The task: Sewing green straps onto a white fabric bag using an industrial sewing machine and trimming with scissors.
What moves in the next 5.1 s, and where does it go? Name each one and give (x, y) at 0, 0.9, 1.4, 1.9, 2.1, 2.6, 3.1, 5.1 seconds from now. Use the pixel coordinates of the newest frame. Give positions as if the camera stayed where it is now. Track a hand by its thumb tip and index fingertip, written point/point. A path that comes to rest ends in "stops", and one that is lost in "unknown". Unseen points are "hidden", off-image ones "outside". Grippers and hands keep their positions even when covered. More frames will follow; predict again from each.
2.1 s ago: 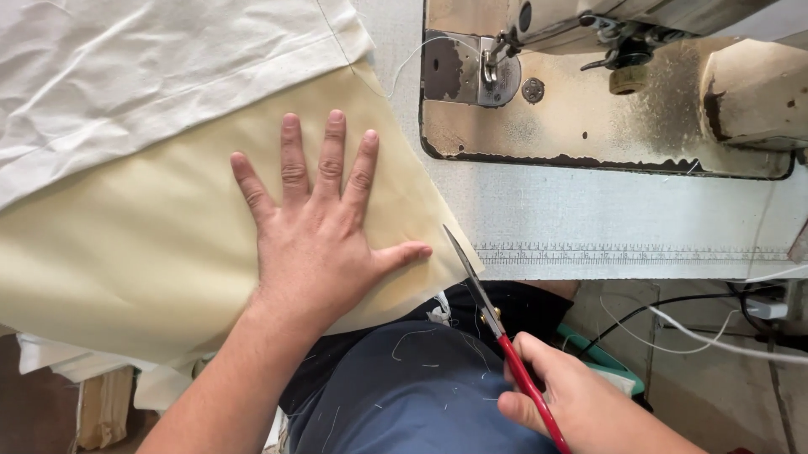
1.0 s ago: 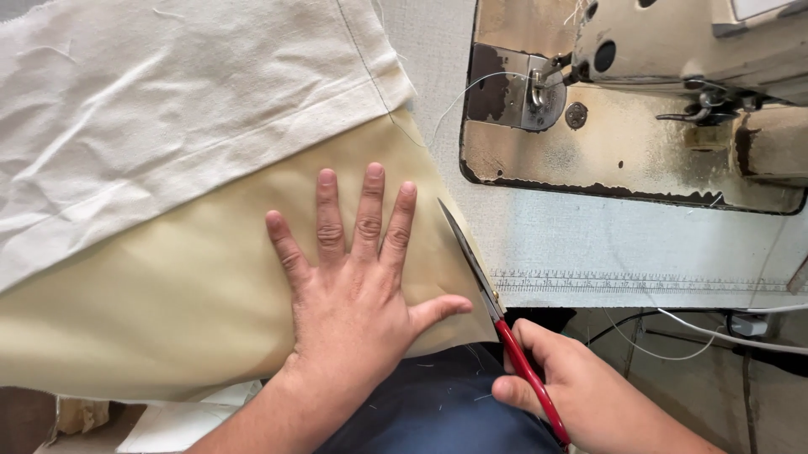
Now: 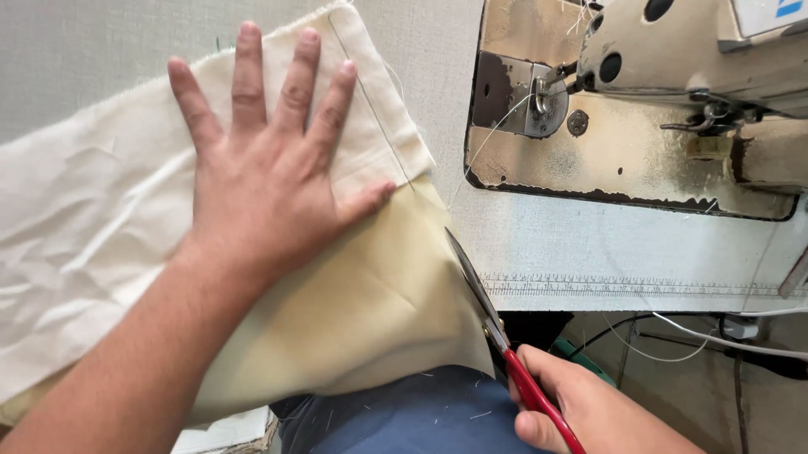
red-handled scissors: (508, 353) (457, 284) (438, 255) (420, 224) (444, 262) (402, 199) (369, 158) outside
white fabric bag with green straps: (252, 240) (228, 263) (223, 250) (216, 242) (215, 246) (211, 240) (210, 241) hidden
white and pale yellow fabric offcut: hidden hidden hidden (404, 152) (404, 152) (404, 152) (404, 152) (667, 169)
left hand: (398, 183)/(348, 54) (399, 217)/(350, 86) (405, 217)/(344, 85) (411, 218)/(338, 85) stops
right hand: (508, 415)/(515, 405) (461, 360)/(495, 351) (451, 341)/(473, 330) (447, 323)/(454, 311) (473, 351)/(487, 342) (434, 293)/(458, 290) (419, 261)/(461, 264) (533, 207)/(537, 177)

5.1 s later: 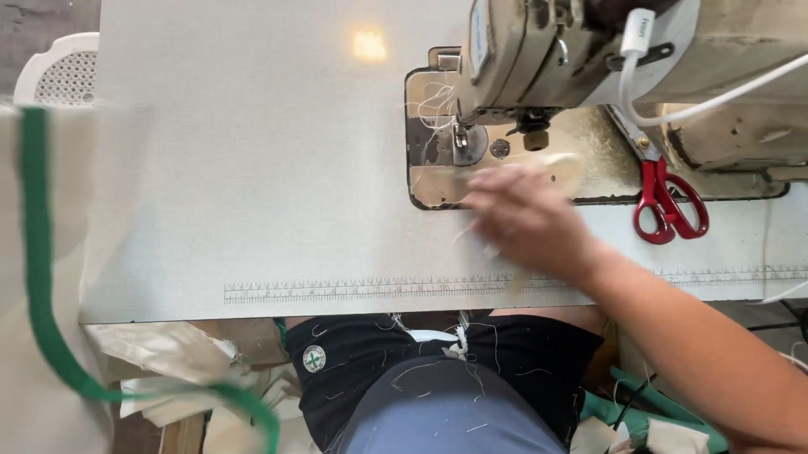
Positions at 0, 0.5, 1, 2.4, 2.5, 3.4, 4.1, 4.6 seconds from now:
white fabric bag with green straps: hidden hidden (203, 173) (303, 254) (303, 252) (323, 245) stops
white and pale yellow fabric offcut: (537, 177) (541, 188) (540, 172) (586, 135) stops
right hand: (468, 228)/(462, 203) (507, 156)/(530, 153) (564, 141)/(566, 168) (441, 246)/(434, 211) (438, 242)/(430, 206) (469, 214)/(457, 183) (500, 166)/(494, 142) (540, 378)/(537, 348)

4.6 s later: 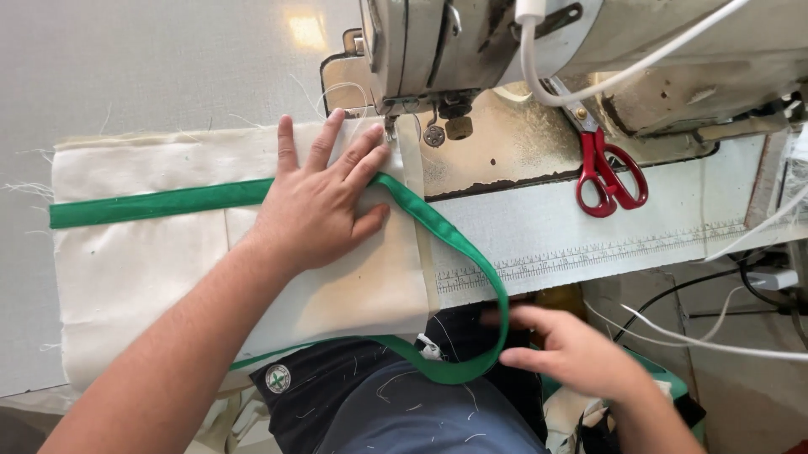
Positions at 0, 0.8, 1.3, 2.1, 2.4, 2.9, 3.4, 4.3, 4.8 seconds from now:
white fabric bag with green straps: (240, 246) (244, 250) (249, 280) (244, 252) (247, 218) (255, 229) (252, 232) (254, 176) (249, 190)
left hand: (392, 208)/(389, 143) (305, 269)/(263, 218) (405, 282)/(403, 232) (416, 260)/(396, 186) (411, 220)/(393, 148) (413, 350)/(399, 318) (380, 337)/(382, 341) (415, 213)/(393, 138) (416, 277)/(402, 208)
right hand: (502, 355)/(498, 324) (407, 352)/(403, 321) (412, 366)/(404, 364) (414, 354)/(399, 363) (427, 339)/(400, 330) (424, 331)/(409, 329) (443, 333)/(433, 303) (411, 333)/(408, 264) (416, 347)/(420, 299)

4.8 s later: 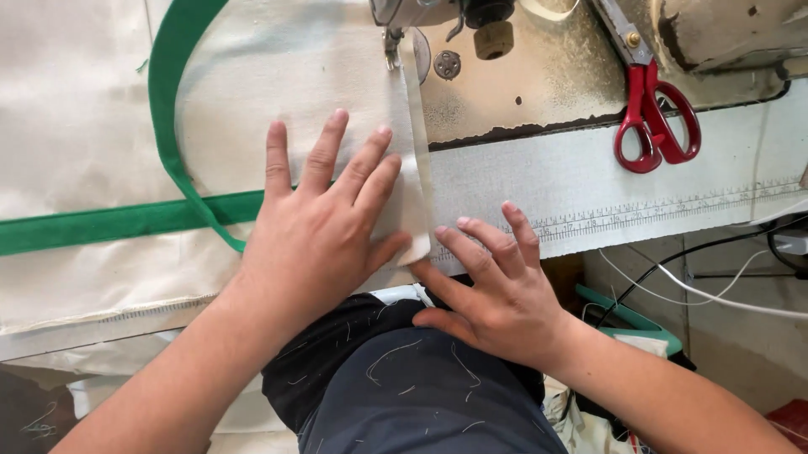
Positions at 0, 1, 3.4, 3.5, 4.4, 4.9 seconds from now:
red-handled scissors: (643, 78) (643, 78) (643, 78) (641, 74) (464, 312) (477, 334)
white fabric bag with green straps: (196, 126) (175, 29) outside (14, 139) (93, 226) (117, 223)
left hand: (411, 238)/(395, 154) (405, 158)/(379, 48) (256, 76)/outside (314, 170)/(254, 82) (374, 265)/(275, 159) (397, 310)/(300, 200)
right hand: (410, 318)/(415, 263) (399, 231)/(398, 177) (666, 121)/(671, 94) (646, 129)/(664, 88) (454, 382)/(480, 369) (462, 407)/(499, 387)

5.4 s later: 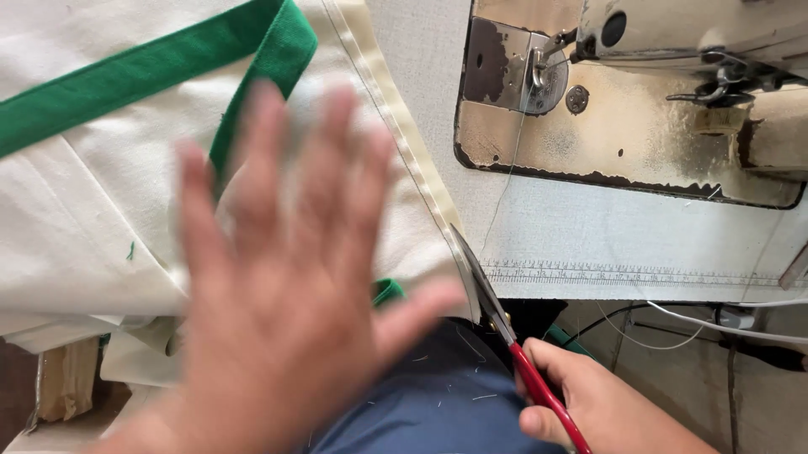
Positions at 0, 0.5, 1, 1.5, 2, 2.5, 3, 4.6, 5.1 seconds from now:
red-handled scissors: (514, 347) (497, 336) (488, 338) (477, 327) (457, 306) (437, 281) (474, 251) (653, 244) (651, 155)
white fabric bag with green straps: (208, 164) (201, 168) (205, 211) (210, 237) (202, 250) (205, 249) (188, 254) hidden (17, 198)
left hand: (468, 279)/(382, 111) (388, 192)/(311, 20) (389, 245)/(310, 93) (408, 283)/(339, 156) (411, 298)/(351, 184) (410, 302)/(357, 198) (393, 311)/(350, 208) unknown
right hand: (519, 415)/(532, 402) (499, 405)/(521, 393) (485, 405)/(517, 391) (470, 396)/(509, 384) (453, 375)/(498, 370) (439, 352)/(473, 347) (498, 316)/(511, 310) (620, 299)/(642, 293) (626, 212)/(654, 192)

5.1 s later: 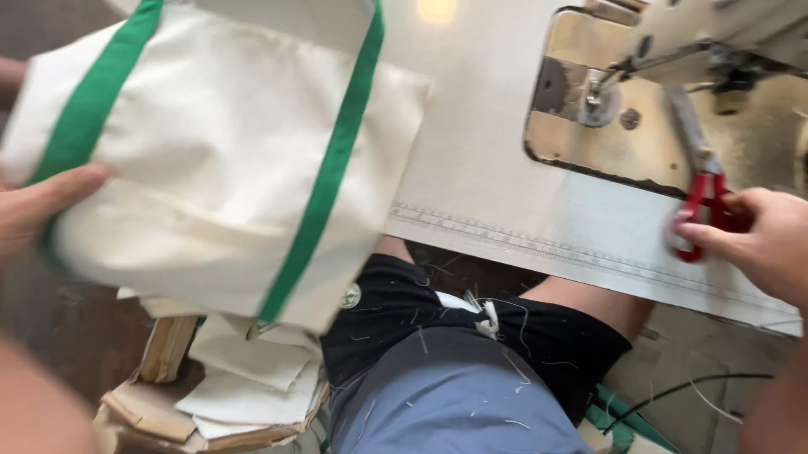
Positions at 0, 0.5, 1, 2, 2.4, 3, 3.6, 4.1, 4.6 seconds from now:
red-handled scissors: (704, 177) (759, 187) stops
white fabric bag with green straps: (215, 164) (277, 155) (364, 142) (477, 210) (468, 197) (476, 169) (477, 180) stops
right hand: (682, 226)/(712, 214) (612, 142)/(630, 122) (692, 125)/(704, 137) (568, 191)/(593, 132) (560, 188)/(585, 127) (576, 166)/(600, 101) (789, 167)/outside outside (566, 269)/(585, 218)

